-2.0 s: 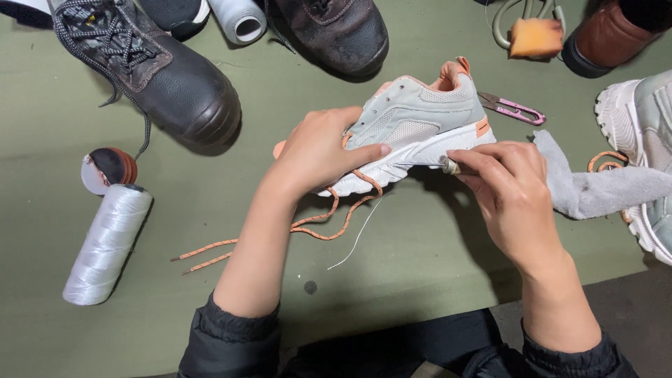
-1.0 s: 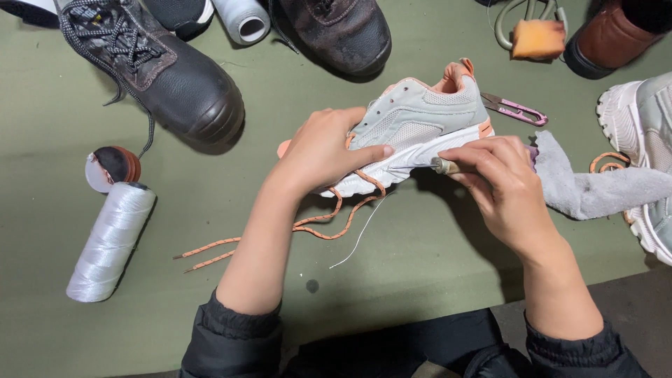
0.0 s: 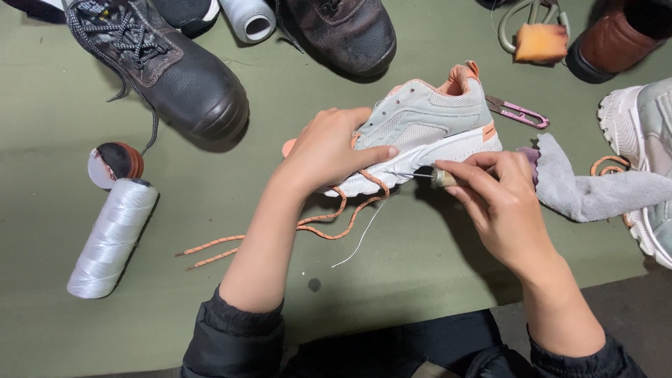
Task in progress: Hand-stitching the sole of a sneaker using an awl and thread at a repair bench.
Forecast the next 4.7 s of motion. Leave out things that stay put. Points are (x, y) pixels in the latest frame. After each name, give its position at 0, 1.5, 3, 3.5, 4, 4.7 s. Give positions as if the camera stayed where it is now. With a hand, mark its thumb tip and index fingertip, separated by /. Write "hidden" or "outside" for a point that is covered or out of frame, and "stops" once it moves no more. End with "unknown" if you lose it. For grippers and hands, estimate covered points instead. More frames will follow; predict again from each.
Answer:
grey and orange sneaker: (412, 132) (412, 136) (414, 138) (425, 142) (413, 140) (415, 149)
wooden-handled awl: (445, 177) (433, 213) (520, 192) (517, 210) stops
white stitching thread: (360, 237) (360, 237) (453, 182) (468, 178) (460, 176) (445, 194)
left hand: (392, 152)/(364, 153) (392, 166)/(372, 149) (397, 162)/(356, 158) (400, 185)/(375, 162) (392, 178)/(375, 166) (382, 163)/(384, 158)
right hand: (453, 186)/(442, 163) (437, 220)/(432, 201) (517, 193)/(537, 177) (407, 206)/(420, 181) (406, 191)/(414, 174) (441, 208)/(451, 241)

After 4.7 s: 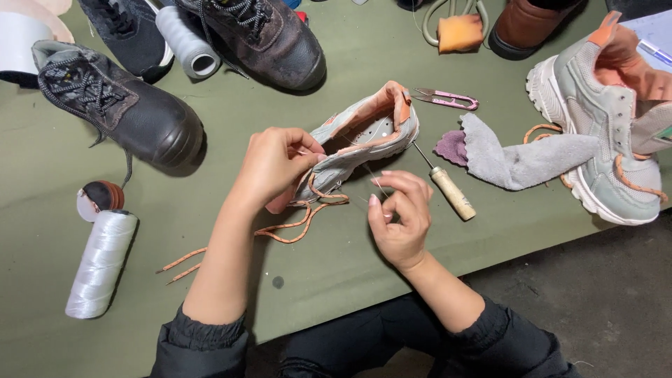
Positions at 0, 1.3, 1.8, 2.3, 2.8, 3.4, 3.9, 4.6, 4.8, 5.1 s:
white stitching thread: (374, 181) (357, 184) (359, 185) (357, 188) (356, 189) (358, 190) (357, 190) (358, 190) (357, 190) (358, 184)
left hand: (319, 162)/(321, 158) (313, 141)/(318, 159) (309, 139)/(316, 161) (310, 138)/(315, 161) (307, 137)/(315, 159) (308, 138)/(316, 160) (308, 138)/(317, 160) (308, 138)/(316, 160) (309, 139)/(317, 160) (315, 142)/(319, 151)
right hand: (372, 194)/(388, 223) (389, 175)/(383, 207) (387, 175)/(382, 204) (380, 177)/(375, 204) (378, 177)/(373, 205) (376, 177)/(373, 206) (372, 179)/(372, 209) (370, 179)/(370, 208) (370, 179)/(369, 208) (377, 177)/(369, 200)

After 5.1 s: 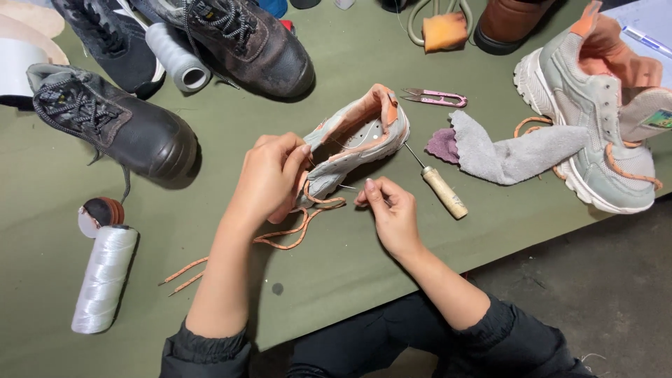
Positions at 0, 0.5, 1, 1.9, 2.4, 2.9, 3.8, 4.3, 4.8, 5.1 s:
grey and orange sneaker: (340, 147) (338, 147) (335, 147) (331, 132) (338, 133) (339, 126) (348, 157) (347, 147) stops
wooden-handled awl: (439, 186) (439, 186) (439, 186) (439, 186) (439, 186) (439, 186) (459, 181) (418, 191) (386, 199) (388, 197)
white stitching thread: (349, 187) (357, 178) (357, 180) (384, 182) stops
orange shoelace: (268, 238) (268, 238) (268, 238) (285, 237) (268, 264) (222, 255) stops
left hand: (305, 148)/(310, 157) (272, 149)/(262, 140) (339, 191)/(318, 173) (302, 138)/(299, 147) (297, 133)/(295, 140) (317, 127)/(293, 144) (351, 164)/(304, 177) (348, 153)/(304, 168) (346, 153)/(322, 170) (344, 153)/(326, 169)
right hand: (369, 179)/(363, 202) (376, 178)/(369, 194) (377, 177)/(371, 195) (317, 223)/(321, 203) (264, 268)/(264, 272) (258, 275)/(269, 272) (477, 184)/(471, 179) (448, 188)/(438, 186) (411, 197)/(400, 197) (413, 194)/(403, 194)

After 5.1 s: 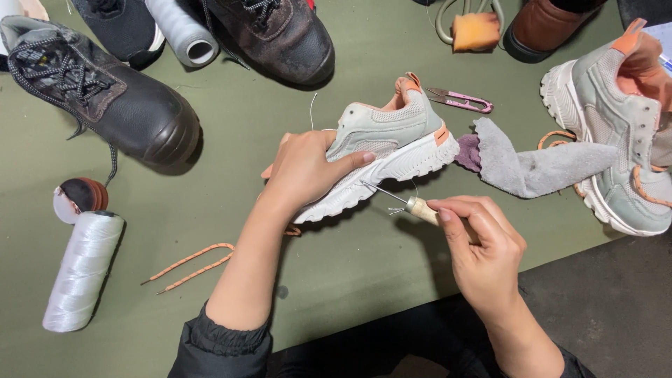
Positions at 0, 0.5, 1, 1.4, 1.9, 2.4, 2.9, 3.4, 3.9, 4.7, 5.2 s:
grey and orange sneaker: (371, 149) (371, 149) (371, 149) (367, 150) (361, 151) (362, 147) (363, 151) (367, 163) (361, 160) (327, 133) (328, 132)
wooden-handled awl: (423, 210) (420, 209) (411, 207) (394, 193) (381, 177) (372, 176) (373, 180) (409, 207) (401, 235) (380, 203) (378, 203)
left hand: (371, 156)/(346, 171) (371, 156)/(346, 170) (370, 156)/(344, 172) (370, 156)/(346, 171) (363, 148)/(334, 163) (355, 135)/(333, 156) (358, 140)/(339, 162) (377, 164)/(357, 165) (330, 193)/(342, 205) (307, 156)/(312, 177) (310, 156)/(315, 175)
right hand: (446, 208)/(433, 206) (444, 209)/(431, 206) (427, 209)/(422, 204) (401, 190)/(432, 211) (398, 175)/(430, 171) (412, 163)/(420, 193) (404, 175)/(422, 190) (412, 216)/(434, 214) (399, 240)/(404, 222) (374, 205)/(375, 195) (370, 202)/(372, 193)

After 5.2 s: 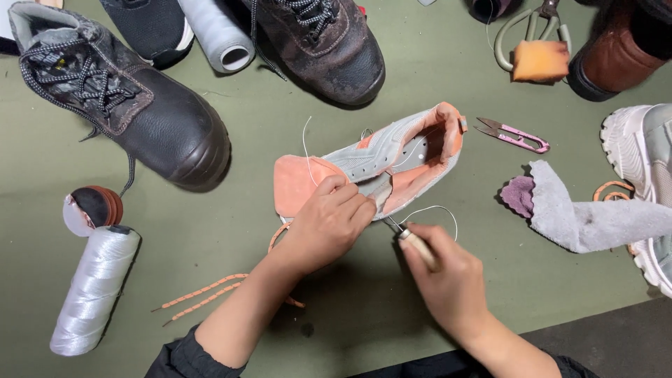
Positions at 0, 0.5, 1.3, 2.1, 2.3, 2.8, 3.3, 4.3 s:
grey and orange sneaker: (375, 171) (374, 172) (375, 172) (395, 179) (383, 174) (381, 165) (391, 171) (406, 177)
wooden-handled awl: (415, 245) (417, 238) (422, 239) (449, 238) (417, 223) (423, 240) (450, 258) (455, 244)
left hand: (352, 197)/(356, 218) (362, 200)/(360, 214) (351, 197)/(354, 222) (392, 218)/(352, 219) (381, 213)/(351, 213) (371, 207)/(364, 201) (386, 211)/(354, 213) (382, 205)/(335, 207)
right hand: (405, 242)/(409, 232) (409, 237)/(409, 223) (412, 238)/(412, 231) (450, 251)/(456, 233) (431, 232)/(450, 236) (424, 251)/(429, 229) (457, 266)/(463, 254) (465, 268)/(450, 248)

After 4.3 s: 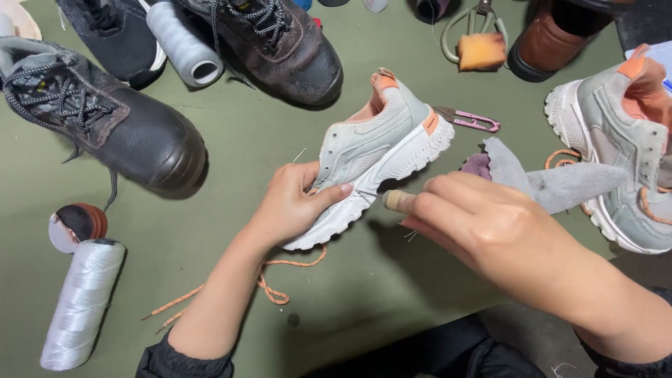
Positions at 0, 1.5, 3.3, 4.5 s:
grey and orange sneaker: (365, 160) (350, 143) (353, 142) (455, 211)
wooden-handled awl: (400, 201) (394, 213) (390, 220) hidden
left hand: (348, 188)/(304, 194) (349, 184)/(327, 197) (349, 184)/(328, 196) (423, 266)/(416, 254)
right hand: (410, 220)/(396, 205) (401, 228)/(397, 217) (392, 228)/(383, 216) (463, 267)/(471, 278)

